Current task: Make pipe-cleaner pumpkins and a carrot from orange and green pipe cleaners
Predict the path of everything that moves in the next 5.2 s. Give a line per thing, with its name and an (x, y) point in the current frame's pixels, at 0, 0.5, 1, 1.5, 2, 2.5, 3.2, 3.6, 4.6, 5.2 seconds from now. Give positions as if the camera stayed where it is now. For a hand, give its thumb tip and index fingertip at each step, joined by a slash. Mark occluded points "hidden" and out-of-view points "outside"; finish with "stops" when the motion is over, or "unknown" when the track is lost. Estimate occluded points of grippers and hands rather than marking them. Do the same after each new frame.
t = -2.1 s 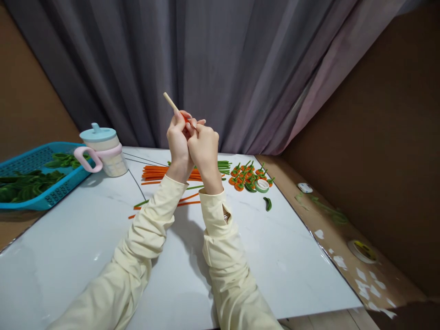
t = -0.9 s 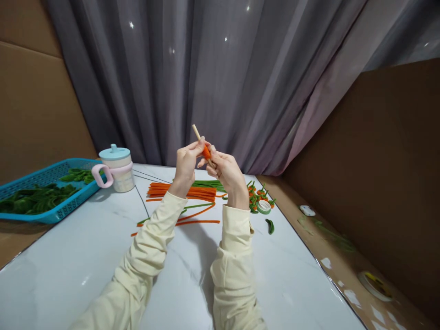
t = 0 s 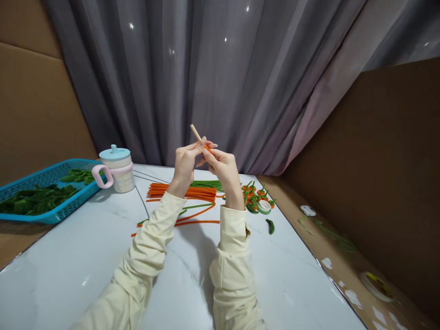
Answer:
wooden stick: (198, 137) (202, 137) (203, 137) (202, 136) (201, 135) (197, 136) (187, 135) (191, 136) (195, 136) (198, 137)
coiled orange pipe cleaner: (207, 148) (207, 154) (208, 155) (208, 152) (206, 150) (205, 152) (198, 147) (200, 147) stops
left hand: (210, 140)/(212, 145) (213, 140)/(215, 146) (214, 140)/(215, 144) (213, 139)/(214, 146) (210, 140)/(213, 145) (207, 136)/(209, 145) (195, 133)/(201, 141) (199, 135)/(205, 143) (201, 137)/(206, 142) (205, 138)/(209, 144)
right hand: (203, 148)/(200, 161) (209, 146)/(206, 162) (213, 146)/(210, 165) (212, 146)/(207, 164) (204, 143)/(206, 152) (200, 156)/(213, 153) (200, 152)/(196, 151) (202, 152)/(197, 151) (198, 149)/(196, 158) (202, 150)/(200, 157)

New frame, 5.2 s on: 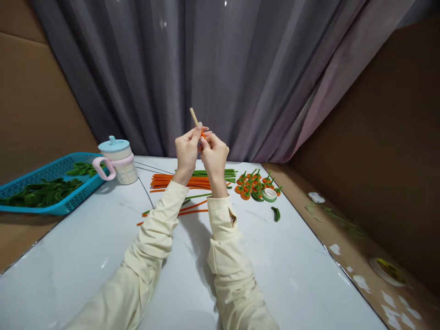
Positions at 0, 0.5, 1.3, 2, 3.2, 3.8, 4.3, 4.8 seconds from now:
wooden stick: (196, 121) (197, 120) (196, 122) (193, 128) (203, 203) (202, 207) stops
coiled orange pipe cleaner: (203, 133) (205, 134) (204, 133) (198, 135) (205, 209) (203, 211) stops
left hand: (204, 122)/(209, 129) (206, 123)/(211, 130) (203, 124)/(210, 132) (196, 121)/(201, 128) (207, 215)/(210, 200) (207, 216)/(208, 205) (207, 217)/(208, 213) (205, 215)/(207, 213)
right hand: (202, 136)/(199, 144) (204, 136)/(200, 140) (206, 139)/(200, 132) (193, 149)/(193, 161) (208, 222)/(203, 235) (206, 225)/(204, 239) stops

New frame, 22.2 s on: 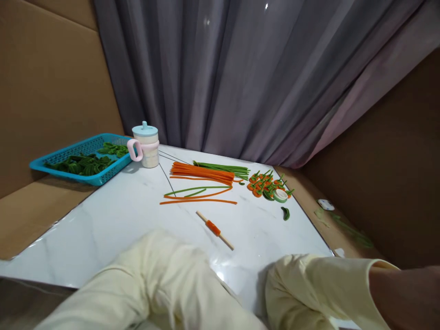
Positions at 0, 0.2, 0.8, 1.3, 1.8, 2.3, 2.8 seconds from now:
wooden stick: (214, 230) (200, 215) (214, 237) (210, 238) (210, 243) (211, 235) (217, 235)
coiled orange pipe cleaner: (213, 227) (213, 229) (212, 233) (209, 235) (209, 240) (210, 233) (211, 234)

